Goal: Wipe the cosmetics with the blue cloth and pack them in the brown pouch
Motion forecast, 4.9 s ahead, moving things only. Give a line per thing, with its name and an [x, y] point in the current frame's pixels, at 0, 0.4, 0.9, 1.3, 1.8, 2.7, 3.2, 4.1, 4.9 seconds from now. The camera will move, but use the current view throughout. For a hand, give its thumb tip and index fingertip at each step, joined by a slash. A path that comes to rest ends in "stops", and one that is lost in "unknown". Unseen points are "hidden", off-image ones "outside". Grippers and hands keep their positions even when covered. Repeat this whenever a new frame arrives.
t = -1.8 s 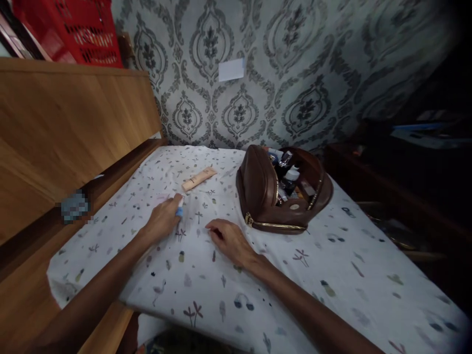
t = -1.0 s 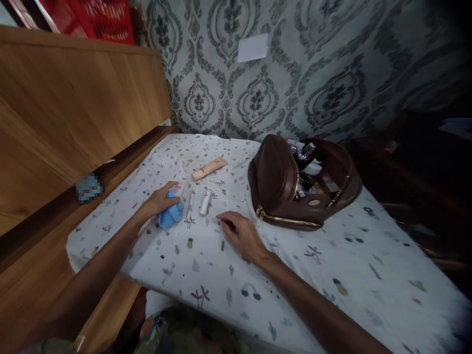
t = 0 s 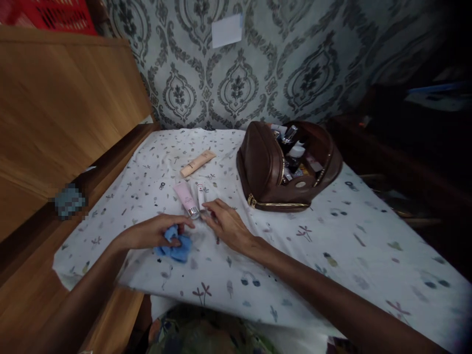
blue cloth: [174, 246] [185, 206] [188, 206] [173, 198] [195, 212] [204, 206] [181, 199] [210, 214] [186, 209]
pink tube with silver cap: [187, 199] [192, 206] [200, 215] [194, 209] [206, 210] [216, 204] [201, 203] hidden [205, 208]
left hand: [181, 239]/[193, 225] [183, 202]/[189, 196] [179, 205]/[190, 204] [168, 200]/[178, 194] [192, 212]/[204, 203] [199, 205]/[212, 197] [179, 198]/[187, 195] [210, 216]/[219, 205] [195, 219]/[190, 208]
right hand: [203, 215]/[200, 208] [192, 216]/[193, 210] [209, 222]/[205, 216] [212, 224]/[205, 213] [211, 217]/[210, 214] [217, 213]/[216, 200] [217, 213]/[215, 204] [215, 215]/[213, 210] [217, 207]/[217, 205]

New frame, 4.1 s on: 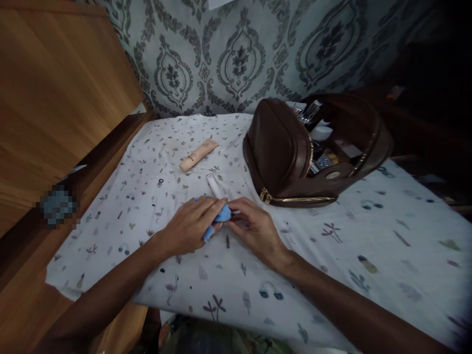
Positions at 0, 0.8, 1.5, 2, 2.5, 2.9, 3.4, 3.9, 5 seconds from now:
blue cloth: [218, 217] [188, 211] [187, 208] [191, 210] [187, 211] [187, 211] [188, 212] [190, 214] [214, 213]
pink tube with silver cap: hidden [212, 211] [214, 205] [214, 209] [213, 209] [213, 209] [215, 210] [216, 213] [237, 210]
left hand: [218, 220]/[227, 206] [199, 222]/[193, 209] [194, 210]/[195, 202] [190, 211]/[191, 206] [188, 218]/[190, 210] [188, 217]/[190, 210] [189, 217]/[192, 209] [191, 217]/[193, 210] [216, 205]/[224, 200]
right hand: [223, 218]/[221, 212] [225, 208]/[225, 205] [230, 208]/[228, 199] [229, 213]/[224, 205] [226, 219]/[224, 191] [229, 217]/[221, 188] [232, 207]/[228, 195] [227, 206]/[231, 214] [296, 218]/[287, 212]

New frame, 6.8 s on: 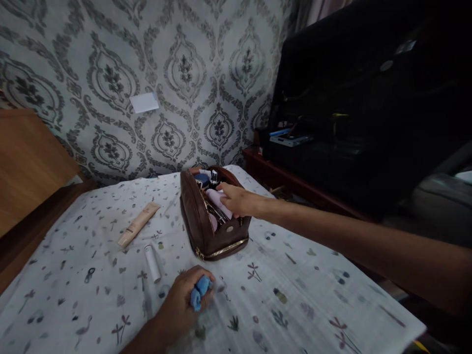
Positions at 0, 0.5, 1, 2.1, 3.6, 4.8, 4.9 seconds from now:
blue cloth: [199, 292] [199, 293] [198, 295] [149, 251] [143, 261] [159, 278] [158, 276]
slim white cosmetic stick: [153, 263] [153, 263] [153, 263] [159, 268] [164, 268] [173, 250] [176, 246]
left hand: [212, 290]/[212, 288] [211, 291]/[212, 290] [211, 292]/[211, 290] [157, 246]/[155, 249] [138, 245]/[147, 244] [165, 269]/[166, 260] [162, 266]/[163, 259]
right hand: [220, 197]/[216, 194] [220, 208]/[213, 198] [221, 207]/[212, 197] [160, 278]/[165, 269] [169, 277]/[171, 278] [170, 254]/[171, 254] [173, 250]/[175, 250]

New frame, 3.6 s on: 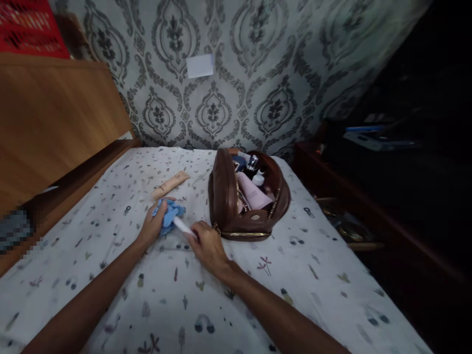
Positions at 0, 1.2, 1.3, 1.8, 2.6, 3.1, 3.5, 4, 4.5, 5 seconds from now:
blue cloth: [170, 215] [180, 232] [179, 231] [170, 228] [178, 226] [179, 226] [178, 226] [178, 228] [179, 228] [170, 212]
slim white cosmetic stick: [184, 227] [194, 218] [198, 216] [193, 239] [268, 208] [249, 201] [244, 200] [245, 200] hidden hidden
left hand: [169, 201]/[174, 203] [186, 227]/[188, 222] [184, 225]/[186, 220] [181, 217]/[181, 222] [189, 216]/[182, 226] [190, 216]/[180, 229] [189, 217]/[179, 229] [190, 218]/[180, 225] [190, 219]/[181, 223] [177, 203]/[172, 206]
right hand: [187, 235]/[188, 237] [194, 217]/[195, 218] [198, 215]/[198, 216] [201, 243]/[202, 246] [275, 218]/[269, 219] [249, 203]/[245, 206] [246, 203]/[242, 201] [255, 208]/[244, 208] [249, 206]/[238, 209] [257, 216]/[244, 203]

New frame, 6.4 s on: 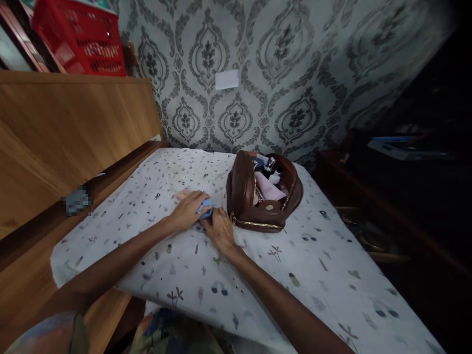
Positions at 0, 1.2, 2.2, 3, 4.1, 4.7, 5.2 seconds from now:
blue cloth: [205, 207] [173, 200] [170, 198] [186, 205] [161, 202] [174, 210] [172, 201]
peach cosmetic tube: [184, 196] [195, 214] [192, 208] [194, 216] [183, 216] [190, 216] [199, 212]
left hand: [209, 203]/[209, 201] [199, 208]/[198, 212] [176, 187]/[174, 191] [186, 206]/[186, 206] [163, 200]/[165, 199] [172, 214]/[178, 203] [177, 207]/[181, 198]
right hand: [205, 220]/[207, 215] [199, 220]/[196, 215] [198, 214]/[205, 212] [197, 221]/[202, 215] [193, 221]/[196, 211] [193, 215]/[198, 213] [204, 208]/[210, 213]

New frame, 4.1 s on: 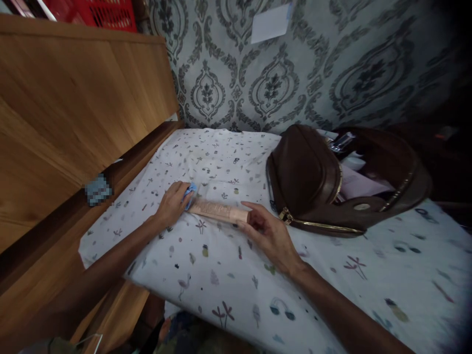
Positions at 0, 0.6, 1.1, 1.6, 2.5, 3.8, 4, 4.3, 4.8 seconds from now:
blue cloth: [191, 194] [206, 203] [205, 194] stops
peach cosmetic tube: [220, 212] [229, 212] [237, 207] [232, 205] [231, 203] [231, 204] [231, 205] [232, 206] [230, 209]
left hand: [194, 193]/[195, 191] [205, 209]/[210, 195] [214, 202]/[216, 190] [208, 197]/[209, 192] stops
right hand: [239, 221]/[239, 207] [241, 215]/[242, 210] [253, 204]/[255, 210] [253, 214]/[251, 202] [261, 205]/[258, 192] [260, 202]/[254, 202] [252, 208]/[257, 210] [270, 196]/[261, 220] [255, 206]/[256, 215]

